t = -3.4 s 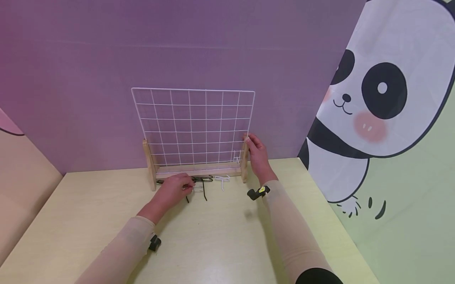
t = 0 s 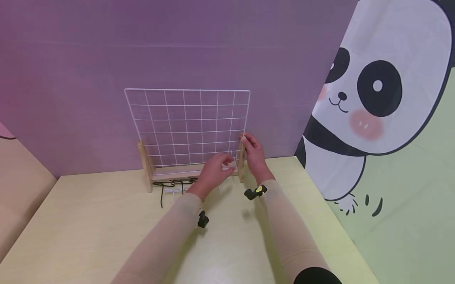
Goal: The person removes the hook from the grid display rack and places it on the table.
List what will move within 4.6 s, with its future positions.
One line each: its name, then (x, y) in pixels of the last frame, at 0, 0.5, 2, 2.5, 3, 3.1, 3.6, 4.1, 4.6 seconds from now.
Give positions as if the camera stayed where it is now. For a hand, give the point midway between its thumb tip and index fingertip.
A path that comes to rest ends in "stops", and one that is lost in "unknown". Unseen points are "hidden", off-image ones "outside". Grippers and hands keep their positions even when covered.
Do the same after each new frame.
white wire hook: (233, 158) (232, 158) (233, 157) (232, 154) (232, 154) (231, 154) (226, 161) (219, 170) (216, 173)
left hand: (228, 164) (231, 164) (229, 160) (228, 156) (227, 157) (226, 158) (217, 165) (209, 173) (206, 176)

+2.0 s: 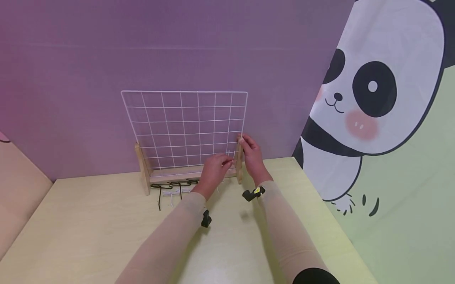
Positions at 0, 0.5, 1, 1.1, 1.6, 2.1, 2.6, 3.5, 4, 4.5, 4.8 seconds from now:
white wire hook: (231, 158) (230, 156) (230, 155) (229, 156) (224, 162) (217, 171) (214, 175) (212, 181) (211, 182) (212, 185) (212, 186)
left hand: (227, 161) (226, 157) (225, 158) (224, 159) (215, 166) (207, 174) (204, 177) (201, 180) (201, 184) stops

